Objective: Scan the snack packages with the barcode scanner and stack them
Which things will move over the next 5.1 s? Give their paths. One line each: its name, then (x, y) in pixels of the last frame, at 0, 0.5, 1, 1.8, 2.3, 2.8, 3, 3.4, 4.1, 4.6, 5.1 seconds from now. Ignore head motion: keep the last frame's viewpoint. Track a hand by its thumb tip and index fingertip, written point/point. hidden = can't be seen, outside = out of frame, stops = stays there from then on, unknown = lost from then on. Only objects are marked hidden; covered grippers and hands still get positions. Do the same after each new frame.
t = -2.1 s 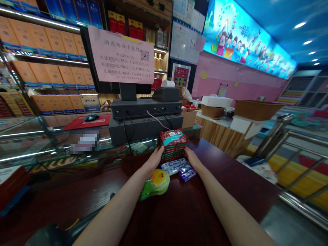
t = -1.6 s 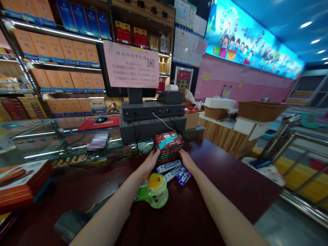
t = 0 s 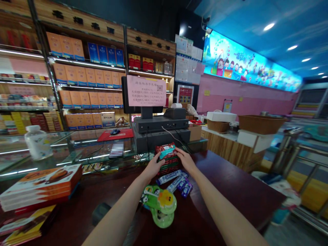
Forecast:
red and teal snack packet: (167, 151) (162, 154) (136, 162) (108, 170) (109, 175) (103, 180) (105, 182) (105, 181) (105, 180) (101, 184) (100, 185)
left hand: (166, 160)/(162, 151) (159, 164)/(156, 155) (128, 174)/(130, 163) (95, 191)/(97, 172) (92, 192)/(95, 180) (84, 193)/(87, 189) (83, 191)/(85, 191) (87, 189)/(86, 190) (94, 190)/(86, 169) (93, 196)/(89, 170) (91, 197)/(90, 173)
right hand: (177, 153)/(174, 148) (170, 156)/(167, 152) (146, 163)/(144, 157) (123, 181)/(119, 165) (127, 179)/(121, 167) (125, 179)/(116, 178) (123, 177)/(119, 179) (122, 177)/(121, 178) (123, 174)/(123, 165) (116, 177)/(116, 170) (116, 178)/(115, 169)

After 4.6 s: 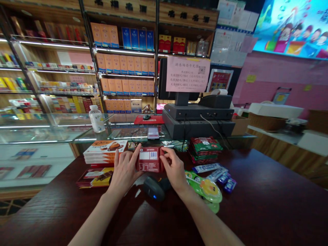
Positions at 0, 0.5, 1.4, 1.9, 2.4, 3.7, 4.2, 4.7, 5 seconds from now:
red and teal snack packet: (149, 159) (148, 160) (142, 158) (136, 154) (135, 155) (135, 156) (135, 155) (136, 154) (140, 156)
black handheld barcode scanner: (156, 187) (156, 187) (156, 187) (157, 187) (154, 175) (158, 169) (153, 187) stops
left hand: (142, 167)/(140, 146) (140, 168)/(140, 149) (136, 166)/(135, 149) (130, 163)/(128, 146) (129, 163)/(128, 146) (128, 165)/(128, 147) (129, 164)/(128, 147) (130, 164)/(127, 147) (134, 165)/(132, 147)
right hand: (163, 156)/(161, 150) (162, 158)/(160, 149) (173, 174)/(160, 168) (171, 190)/(157, 176) (167, 180)/(157, 165) (168, 177)/(160, 156) (165, 191)/(151, 170) (166, 197)/(153, 175) (164, 166)/(159, 156)

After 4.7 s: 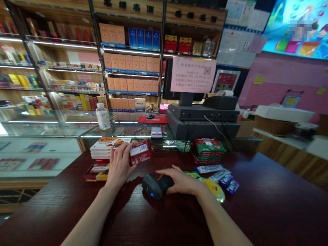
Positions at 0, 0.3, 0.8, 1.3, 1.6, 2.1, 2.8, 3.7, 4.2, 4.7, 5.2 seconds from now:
red and teal snack packet: (139, 152) (143, 153) (152, 159) (153, 158) (155, 157) (152, 156) (150, 158) (145, 159) stops
left hand: (133, 161)/(132, 144) (137, 161)/(136, 144) (144, 165)/(146, 149) (145, 165)/(145, 146) (143, 164)/(142, 145) (138, 157)/(138, 157) (136, 160)/(138, 159) (136, 166)/(140, 158) (132, 164)/(138, 156) (131, 165)/(138, 155) (141, 163)/(147, 159)
right hand: (167, 195)/(156, 173) (167, 165)/(162, 154) (164, 157)/(163, 153) (164, 157)/(164, 158) (166, 156)/(165, 157) (165, 155)/(165, 156) (165, 157)/(160, 157) (151, 166)/(148, 162) (149, 165)/(148, 157) (156, 165)/(151, 156) (177, 160)/(170, 154)

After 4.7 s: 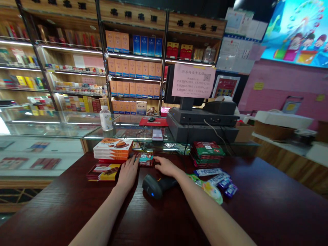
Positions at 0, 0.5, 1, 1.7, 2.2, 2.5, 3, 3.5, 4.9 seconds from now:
red and green snack packet: (209, 149) (209, 149) (209, 149) (208, 147) (208, 148) (206, 149) (187, 150) (165, 151) (162, 159)
left hand: (133, 166)/(139, 156) (142, 164)/(148, 161) (167, 155)/(171, 153) (197, 153)/(197, 144) (199, 153)/(199, 146) (197, 153)/(199, 147) (178, 156)/(181, 149) (155, 159)/(155, 149) (145, 161)/(147, 159)
right hand: (156, 167)/(152, 158) (177, 162)/(171, 156) (204, 154)/(197, 149) (216, 150)/(212, 145) (216, 150)/(212, 145) (213, 151)/(209, 145) (196, 156)/(192, 146) (179, 165)/(173, 148) (178, 164)/(172, 158)

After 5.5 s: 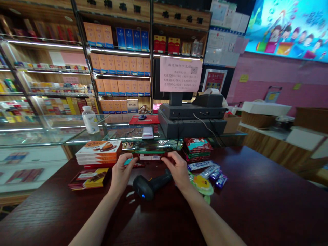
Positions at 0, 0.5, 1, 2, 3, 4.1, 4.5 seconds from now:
red and green snack packet: (150, 157) (149, 158) (146, 157) (142, 159) (134, 156) stops
black handheld barcode scanner: (148, 187) (148, 187) (148, 187) (148, 187) (148, 178) (155, 171) (154, 172)
left hand: (135, 159)/(133, 159) (135, 157)/(134, 145) (139, 165)/(137, 144) (132, 165)/(135, 147) (126, 164)/(126, 147) stops
right hand: (163, 157)/(165, 161) (160, 155)/(163, 159) (158, 155)/(160, 159) (156, 160)/(155, 154) (159, 182)/(151, 168) (163, 178)/(158, 167) (163, 179)/(158, 168)

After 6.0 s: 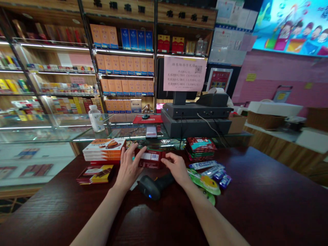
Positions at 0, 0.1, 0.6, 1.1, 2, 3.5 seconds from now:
red and green snack packet: (150, 159) (150, 159) (154, 158) (151, 155) (148, 156) (138, 157)
left hand: (141, 162)/(145, 148) (141, 163)/(144, 147) (142, 163)/(137, 144) (136, 157)/(136, 156) (132, 159)/(134, 158) (131, 169)/(131, 153)
right hand: (162, 159)/(162, 161) (162, 159)/(163, 162) (165, 157)/(165, 159) (165, 156)/(164, 157) (160, 162)/(159, 155) (146, 162)/(145, 155)

